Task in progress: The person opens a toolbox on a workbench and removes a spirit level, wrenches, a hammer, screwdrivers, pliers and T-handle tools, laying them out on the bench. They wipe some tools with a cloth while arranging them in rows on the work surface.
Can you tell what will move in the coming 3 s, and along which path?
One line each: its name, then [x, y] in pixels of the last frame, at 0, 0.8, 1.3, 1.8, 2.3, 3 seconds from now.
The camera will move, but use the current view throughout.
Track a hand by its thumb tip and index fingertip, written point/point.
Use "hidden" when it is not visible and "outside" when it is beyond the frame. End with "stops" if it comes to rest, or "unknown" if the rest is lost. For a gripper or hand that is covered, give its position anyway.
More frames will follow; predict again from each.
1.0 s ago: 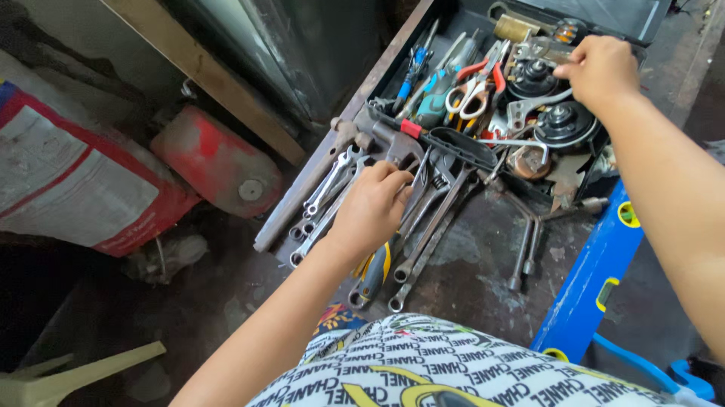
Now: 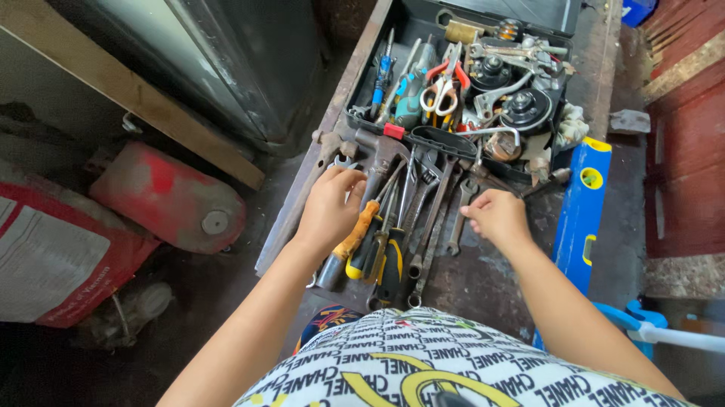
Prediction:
shiny silver open-end wrench: [502, 51] [501, 43] [522, 88] [468, 216] [462, 208] [462, 208]
left hand: [363, 185]/[364, 180] [394, 155]/[394, 151] [404, 167]/[405, 163] [408, 189]/[408, 185] [402, 176]/[402, 173] [407, 151]/[406, 148]
right hand: [465, 208]/[473, 211] [517, 59]/[519, 53] [528, 107]/[525, 104] [469, 221]/[469, 218] [532, 129]/[531, 131] [513, 56]/[518, 43]

